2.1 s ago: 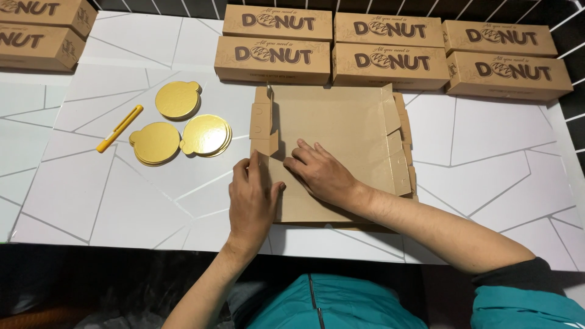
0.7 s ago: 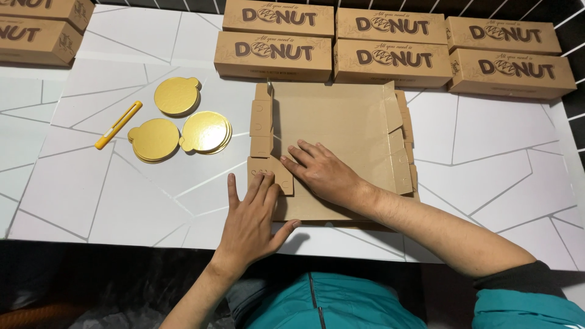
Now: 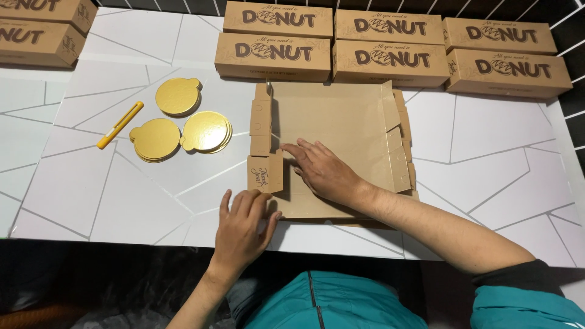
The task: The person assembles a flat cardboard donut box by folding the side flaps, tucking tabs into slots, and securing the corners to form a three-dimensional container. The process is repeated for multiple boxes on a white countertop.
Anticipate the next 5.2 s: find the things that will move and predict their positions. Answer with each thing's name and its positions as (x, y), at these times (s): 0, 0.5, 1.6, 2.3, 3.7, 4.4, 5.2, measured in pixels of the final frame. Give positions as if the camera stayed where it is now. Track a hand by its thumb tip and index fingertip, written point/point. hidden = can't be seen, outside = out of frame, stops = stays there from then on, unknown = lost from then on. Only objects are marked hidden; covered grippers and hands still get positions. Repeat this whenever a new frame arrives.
brown cardboard donut box blank: (332, 151) (329, 150) (329, 146) (329, 146) (331, 135) (331, 132) (332, 147)
left hand: (279, 215)/(270, 198) (277, 222)/(250, 190) (281, 223)/(277, 205) (289, 230)/(279, 208) (273, 86)/(258, 87) (275, 96)/(274, 71) (268, 93)/(276, 75)
right hand: (296, 169)/(283, 145) (297, 171)/(271, 164) (289, 211)/(281, 191) (295, 226)/(278, 193) (295, 190)/(288, 185) (295, 194)/(286, 180) (317, 165)/(310, 145)

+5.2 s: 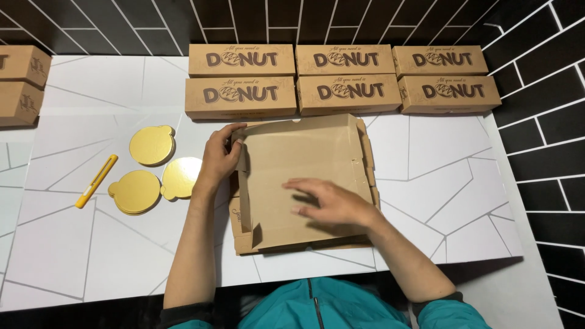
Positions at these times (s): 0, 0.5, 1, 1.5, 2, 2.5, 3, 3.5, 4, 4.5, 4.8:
left hand: (239, 139)/(245, 121) (240, 144)/(236, 118) (246, 141)/(237, 116) (313, 142)/(327, 118) (344, 127)/(351, 118) (342, 122)/(350, 120) (350, 123)/(350, 122) (348, 138)/(345, 129) (350, 131)/(346, 132) stops
right hand: (292, 213)/(284, 190) (350, 137)/(353, 122) (355, 139)/(356, 126) (357, 142)/(354, 126) (358, 136)/(356, 130) (359, 134)/(356, 129) (357, 133)/(355, 127) (357, 133)/(355, 128) (359, 131)/(354, 129) (358, 134)/(352, 135) (356, 134)/(353, 134)

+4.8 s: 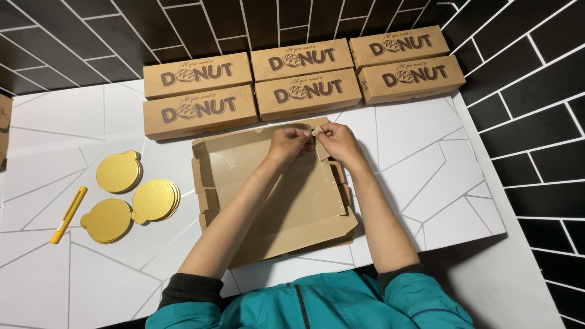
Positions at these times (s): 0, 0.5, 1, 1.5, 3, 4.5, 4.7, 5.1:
left hand: (310, 133)/(310, 135) (312, 134)/(311, 134) (313, 136)/(311, 135) (313, 136)/(311, 134) (316, 138)/(312, 131) (314, 196)/(311, 177) (327, 216)/(315, 190) (338, 236)/(320, 195)
right hand: (318, 135)/(315, 135) (317, 133)/(316, 132) (319, 132)/(316, 131) (320, 131)/(317, 129) (319, 133)/(318, 131) (333, 173)/(333, 165) (335, 183)/(333, 175) (333, 197)/(330, 185)

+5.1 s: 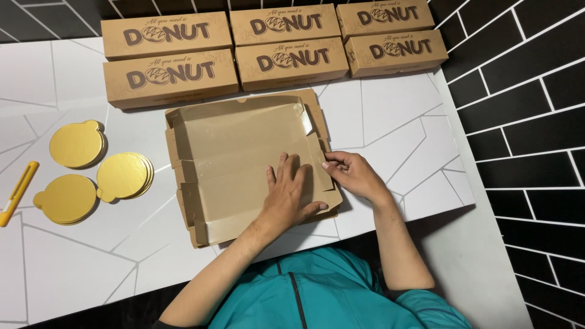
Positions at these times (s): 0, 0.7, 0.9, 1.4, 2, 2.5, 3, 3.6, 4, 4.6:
left hand: (327, 208)/(308, 167) (179, 134)/(168, 117) (193, 151)/(181, 131) (172, 125)/(177, 116) (187, 128)/(176, 118) (170, 132)/(169, 124) (169, 126)/(164, 119) (168, 129)/(166, 121) (175, 126)/(167, 122) (181, 125)/(178, 124)
right hand: (321, 169)/(318, 157) (223, 143)/(219, 125) (210, 142)/(207, 119) (184, 123)/(183, 123) (170, 110)/(179, 117) (179, 104)/(185, 110) (182, 125)/(181, 123) (182, 128)/(180, 124) (182, 123)/(179, 123) (185, 129)/(181, 125)

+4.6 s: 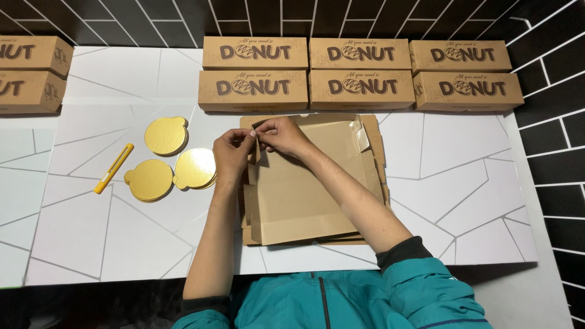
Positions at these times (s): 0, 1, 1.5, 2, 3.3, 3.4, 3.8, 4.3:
left hand: (256, 133)/(252, 132) (245, 173)/(241, 170) (251, 207)/(247, 198) (254, 214)/(255, 208) (256, 215)/(262, 217) (254, 215)/(261, 217) (259, 216)/(260, 215) (258, 215)/(256, 219)
right hand: (257, 136)/(254, 132) (284, 218)/(280, 197) (255, 249)/(260, 225) (261, 216)/(258, 221) (264, 211)/(259, 217) (265, 210)/(260, 216) (264, 211)/(259, 216) (262, 214)/(257, 214)

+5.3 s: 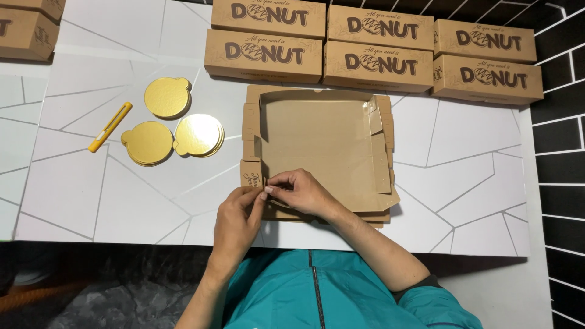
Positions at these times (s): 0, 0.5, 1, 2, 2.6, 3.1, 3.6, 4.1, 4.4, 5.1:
left hand: (265, 191)/(265, 190) (266, 197)/(263, 195) (262, 194)/(260, 185) (390, 172)/(372, 173) (378, 177)/(373, 183) (383, 187)/(378, 181) (387, 181)/(378, 176) stops
right hand: (266, 189)/(262, 187) (267, 189)/(267, 184) (302, 188)/(297, 173) (391, 195)/(383, 184) (387, 193)/(380, 190) (386, 190)/(381, 187) (386, 215)/(385, 199) (386, 206)/(385, 194) (379, 218)/(383, 207) (375, 219)/(378, 212)

